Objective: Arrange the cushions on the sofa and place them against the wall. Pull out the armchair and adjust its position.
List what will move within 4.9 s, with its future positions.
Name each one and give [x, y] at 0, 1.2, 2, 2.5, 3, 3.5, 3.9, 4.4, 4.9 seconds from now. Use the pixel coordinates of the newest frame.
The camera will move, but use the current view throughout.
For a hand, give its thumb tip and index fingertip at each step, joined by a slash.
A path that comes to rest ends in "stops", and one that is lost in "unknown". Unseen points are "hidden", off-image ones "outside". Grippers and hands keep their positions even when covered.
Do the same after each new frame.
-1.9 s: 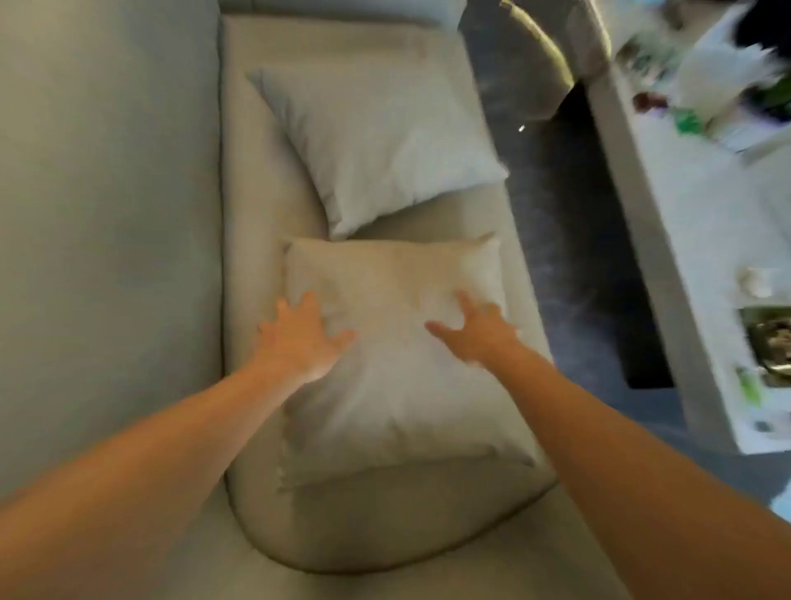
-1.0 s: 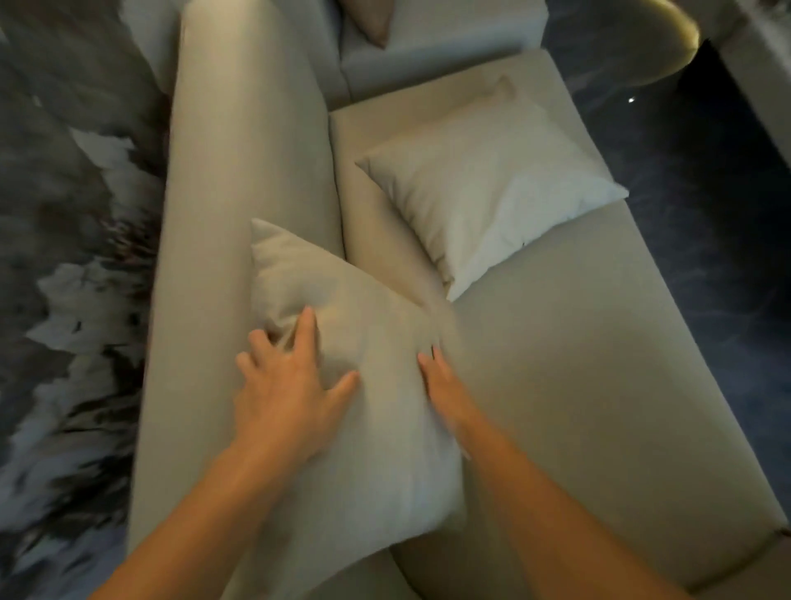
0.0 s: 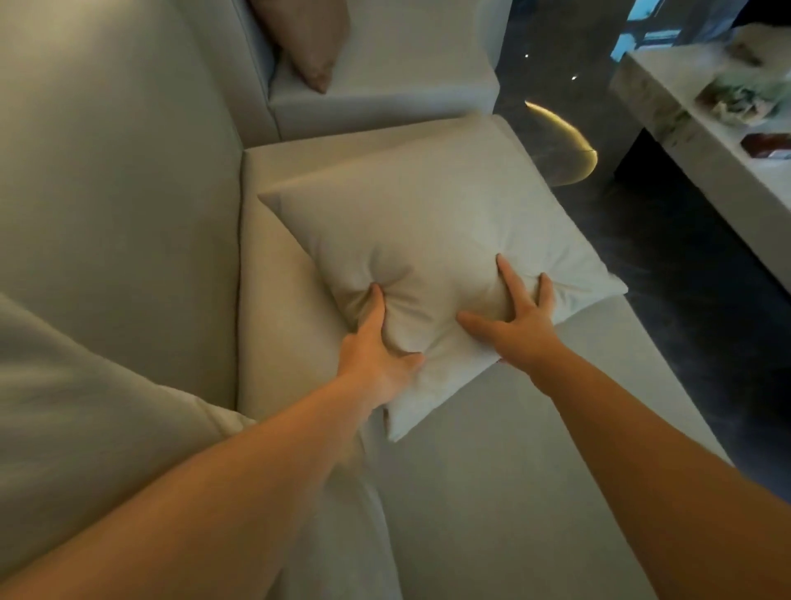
light grey square cushion: [439, 254] [177, 79] stops
cream and tan curved sofa section: [433, 470] [433, 470] [433, 470] outside [444, 563] outside outside hidden hidden
left hand: [425, 350]/[371, 282] outside unknown
right hand: [455, 319]/[490, 259] [156, 486]/[204, 441] unknown

